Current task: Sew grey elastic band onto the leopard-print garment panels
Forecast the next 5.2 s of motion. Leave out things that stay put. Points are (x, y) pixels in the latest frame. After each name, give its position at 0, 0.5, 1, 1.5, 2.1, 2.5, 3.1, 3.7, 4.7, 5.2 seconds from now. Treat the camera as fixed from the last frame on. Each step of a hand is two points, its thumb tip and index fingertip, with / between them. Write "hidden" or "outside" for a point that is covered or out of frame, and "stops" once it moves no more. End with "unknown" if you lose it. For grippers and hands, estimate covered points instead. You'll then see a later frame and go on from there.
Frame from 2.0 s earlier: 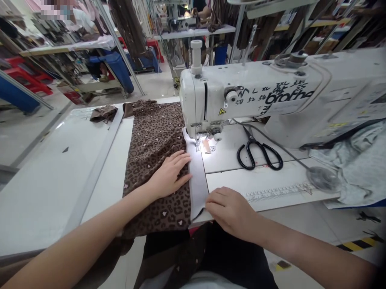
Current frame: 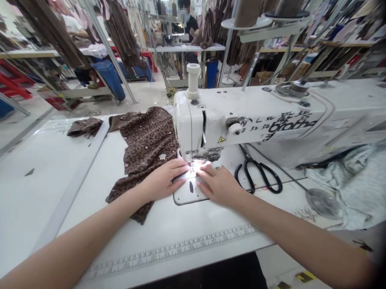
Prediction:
leopard-print panel with grey band: (148, 154) (145, 152) (144, 153) (54, 217) (63, 191) (78, 184) (91, 175) (89, 175) (86, 174) (71, 177)
left hand: (185, 180)/(192, 169) (184, 178)/(191, 170) (173, 171)/(177, 173) unknown
right hand: (199, 182)/(197, 174) (200, 180)/(199, 173) (195, 191)/(190, 186) (113, 285)/(119, 225) (198, 206)/(195, 186) (198, 209)/(192, 186) (200, 201)/(195, 178) (198, 194)/(195, 172) (219, 192)/(214, 179) (260, 180)/(265, 178)

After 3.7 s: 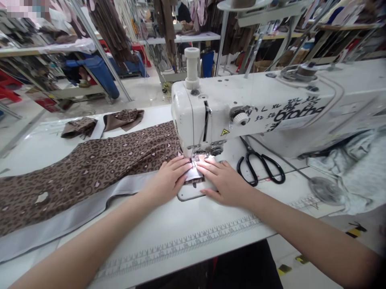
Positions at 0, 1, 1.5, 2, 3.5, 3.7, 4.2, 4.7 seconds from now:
leopard-print panel with grey band: (87, 177) (84, 176) (68, 180) hidden (56, 225) (45, 231) (45, 236) (44, 243)
black scissors: (256, 161) (256, 161) (254, 162) (252, 182) (220, 222) (242, 191) (264, 164) (264, 164)
left hand: (187, 175)/(193, 166) (185, 170)/(193, 164) (188, 153)/(192, 148) unknown
right hand: (202, 190)/(196, 168) (223, 186)/(217, 174) (263, 172)/(268, 170) (252, 186)/(263, 188) (214, 237)/(235, 227) (237, 204)/(252, 199) (185, 235)/(187, 226) (189, 239)/(201, 242)

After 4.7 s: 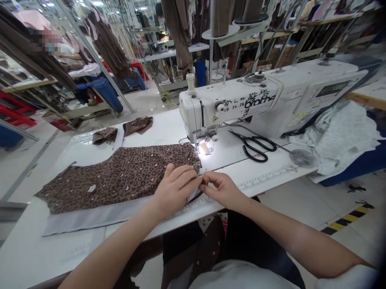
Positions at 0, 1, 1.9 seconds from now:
leopard-print panel with grey band: (124, 183) (142, 192) (156, 209)
left hand: (190, 185)/(204, 183) (193, 182)/(199, 172) (160, 229)/(157, 229)
right hand: (200, 186)/(208, 189) (204, 193)/(208, 196) unknown

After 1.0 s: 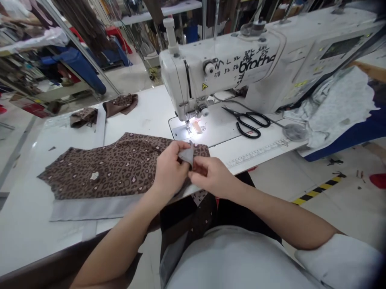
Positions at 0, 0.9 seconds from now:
leopard-print panel with grey band: (124, 173) (142, 189)
left hand: (182, 161)/(187, 150) (148, 207)/(146, 207)

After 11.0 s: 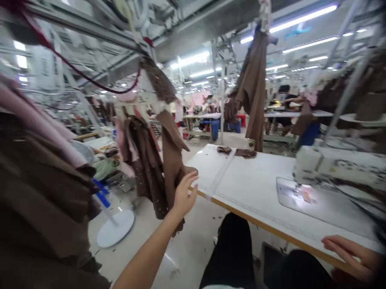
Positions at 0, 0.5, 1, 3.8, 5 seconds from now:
leopard-print panel: (151, 169) (150, 172) (161, 186) (233, 252) (244, 218)
hanger with brown garment pieces: (169, 161) (169, 161) (156, 153) (182, 169) (182, 169)
left hand: (196, 186)/(199, 179) (150, 133)/(144, 131) (143, 125)/(148, 130) (202, 213)/(200, 213) unknown

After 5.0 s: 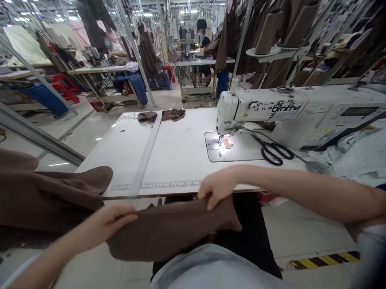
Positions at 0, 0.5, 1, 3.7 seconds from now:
leopard-print panel: (175, 227) (167, 160) (173, 182) (200, 186)
hanger with brown garment pieces: (42, 197) (42, 197) (42, 197) outside
right hand: (209, 207)/(210, 204) (202, 135)/(192, 130) (193, 207)/(190, 203) (235, 216)/(228, 207)

